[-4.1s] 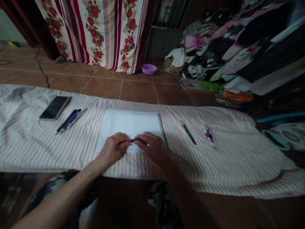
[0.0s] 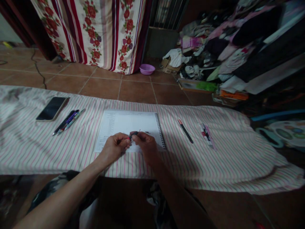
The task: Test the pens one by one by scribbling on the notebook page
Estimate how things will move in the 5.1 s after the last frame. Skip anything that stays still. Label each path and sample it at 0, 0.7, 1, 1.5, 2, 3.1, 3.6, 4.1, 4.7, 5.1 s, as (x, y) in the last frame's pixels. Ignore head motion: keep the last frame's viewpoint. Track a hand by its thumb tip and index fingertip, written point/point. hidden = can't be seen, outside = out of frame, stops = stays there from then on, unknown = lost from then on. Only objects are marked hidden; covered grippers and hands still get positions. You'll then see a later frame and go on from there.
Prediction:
small dark pen tip cone: (147, 132) (147, 132) (147, 132) (147, 132) (147, 132) (147, 132) (147, 132) (147, 132) (147, 131) (150, 126)
left hand: (132, 140)/(130, 142) (134, 141)/(132, 145) (134, 141)/(131, 143) (133, 141)/(131, 145) (134, 141)/(131, 148) (133, 141)/(131, 150) (134, 142)/(131, 151) (131, 138)/(131, 143) stops
right hand: (133, 136)/(130, 135) (133, 137)/(130, 135) (133, 136)/(131, 136) (132, 136)/(130, 136) (132, 136)/(129, 134) (133, 136)/(129, 136) (133, 137)/(130, 136) (141, 131)/(138, 129) (147, 133)/(145, 130) (149, 128)/(147, 127)

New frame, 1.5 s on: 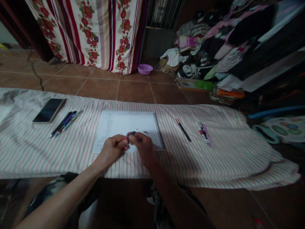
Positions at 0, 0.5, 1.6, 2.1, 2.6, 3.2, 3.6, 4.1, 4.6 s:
small dark pen tip cone: (145, 132) (145, 132) (145, 132) (145, 132) (145, 132) (145, 131) (148, 125) (143, 125) (138, 129)
left hand: (131, 141)/(129, 145) (131, 141)/(129, 148) (131, 141)/(129, 150) (132, 142)/(129, 151) (129, 138)/(129, 143) (128, 138)/(128, 142) (130, 140)/(128, 143) stops
right hand: (130, 136)/(128, 136) (130, 136)/(127, 134) (130, 136)/(127, 136) (131, 137)/(127, 136) (139, 131)/(136, 128) (145, 133)/(143, 130) (147, 127)/(145, 126) (145, 127)/(142, 125) (140, 129)/(138, 127)

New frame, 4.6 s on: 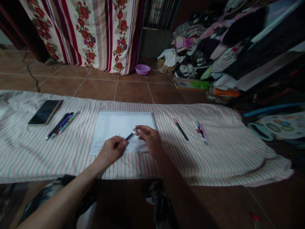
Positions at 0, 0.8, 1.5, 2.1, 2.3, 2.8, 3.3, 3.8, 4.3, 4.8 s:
right hand: (138, 130)/(136, 128) (136, 134)/(133, 131) (136, 135)/(133, 132) (135, 135)/(133, 134) (134, 136)/(133, 136) (134, 133)/(133, 136) (135, 136)/(133, 136) (135, 136)/(133, 134) (134, 137)/(132, 136) (134, 136)/(133, 139)

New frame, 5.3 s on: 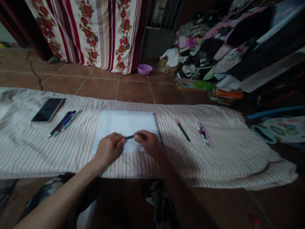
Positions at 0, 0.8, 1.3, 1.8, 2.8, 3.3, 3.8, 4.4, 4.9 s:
pink pen with black grip: (124, 139) (124, 138) (125, 138) (125, 138) (125, 138) (125, 138) (134, 136) (145, 133) (155, 125)
right hand: (136, 136)/(134, 137) (136, 134)/(134, 134) (135, 135)/(134, 134) (135, 134)/(134, 133) (135, 132)/(134, 133) (135, 132)/(134, 133) (137, 132)/(136, 126) (139, 131)/(136, 127) (144, 126)/(141, 126)

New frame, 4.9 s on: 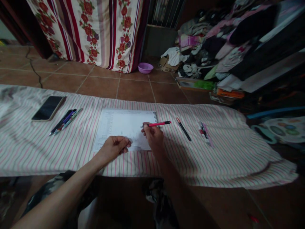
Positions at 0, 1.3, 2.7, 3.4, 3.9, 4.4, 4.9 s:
pink pen with black grip: (156, 124) (156, 122) (183, 129) stops
left hand: (132, 139)/(132, 146) (132, 140)/(130, 147) (131, 142)/(129, 148) (131, 143)/(129, 148) (126, 137)/(124, 143) (98, 128)/(99, 127) (59, 125)/(62, 124)
right hand: (145, 125)/(142, 125) (148, 126)/(147, 130) (185, 135)/(187, 135) (206, 134)/(203, 131) (177, 124)/(174, 121) (151, 121)/(149, 118) (145, 120)/(144, 118)

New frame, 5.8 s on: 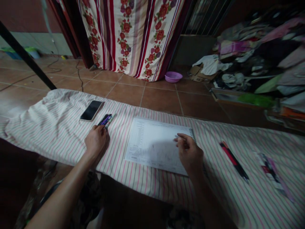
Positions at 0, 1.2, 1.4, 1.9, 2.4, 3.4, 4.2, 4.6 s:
light green pen: (109, 122) (146, 130) (159, 140) (166, 146) (157, 143) (154, 144) stops
left hand: (105, 129)/(104, 127) (142, 140)/(141, 138) (152, 148)/(152, 147) (159, 158)/(160, 151) (162, 147)/(161, 148) (161, 145)/(160, 141) stops
right hand: (180, 138)/(178, 135) (179, 138)/(176, 135) (177, 138)/(172, 136) (178, 139)/(173, 138) (170, 141)/(165, 140) (173, 143)/(170, 148) (174, 145)/(172, 146) (173, 146)/(171, 144)

